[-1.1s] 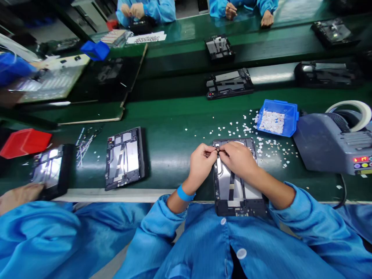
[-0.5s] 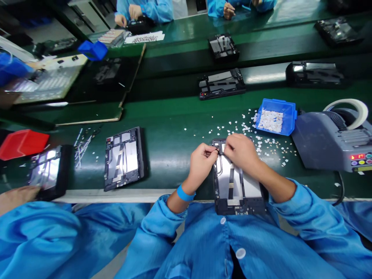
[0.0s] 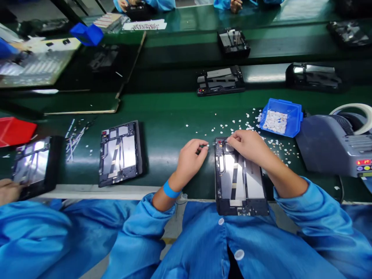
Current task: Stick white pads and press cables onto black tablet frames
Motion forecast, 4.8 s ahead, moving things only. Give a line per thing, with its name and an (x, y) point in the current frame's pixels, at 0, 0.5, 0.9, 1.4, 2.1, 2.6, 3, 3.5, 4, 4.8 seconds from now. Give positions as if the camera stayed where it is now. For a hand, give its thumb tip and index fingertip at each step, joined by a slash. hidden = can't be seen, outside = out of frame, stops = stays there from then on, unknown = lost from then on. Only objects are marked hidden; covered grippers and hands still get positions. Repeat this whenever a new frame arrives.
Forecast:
small piece of white tape: hidden hidden hidden hidden hidden (363, 175) (327, 176) (231, 146) (225, 145) (227, 146)
left hand: (206, 148)/(208, 146) (212, 149)/(219, 143) (213, 149)/(221, 146) (207, 148)/(219, 142) (212, 153)/(219, 147) (218, 149)/(224, 148) (223, 158)/(226, 154) (216, 149)/(215, 153) (215, 152)/(215, 155) (218, 146)/(219, 149)
right hand: (230, 140)/(231, 146) (226, 141)/(228, 147) (227, 141)/(228, 146) (231, 150)/(221, 146) (236, 153)/(226, 147) outside/(364, 178) (327, 177)/(320, 179) (238, 152)/(231, 151) (232, 145)/(225, 142) (234, 144)/(226, 142)

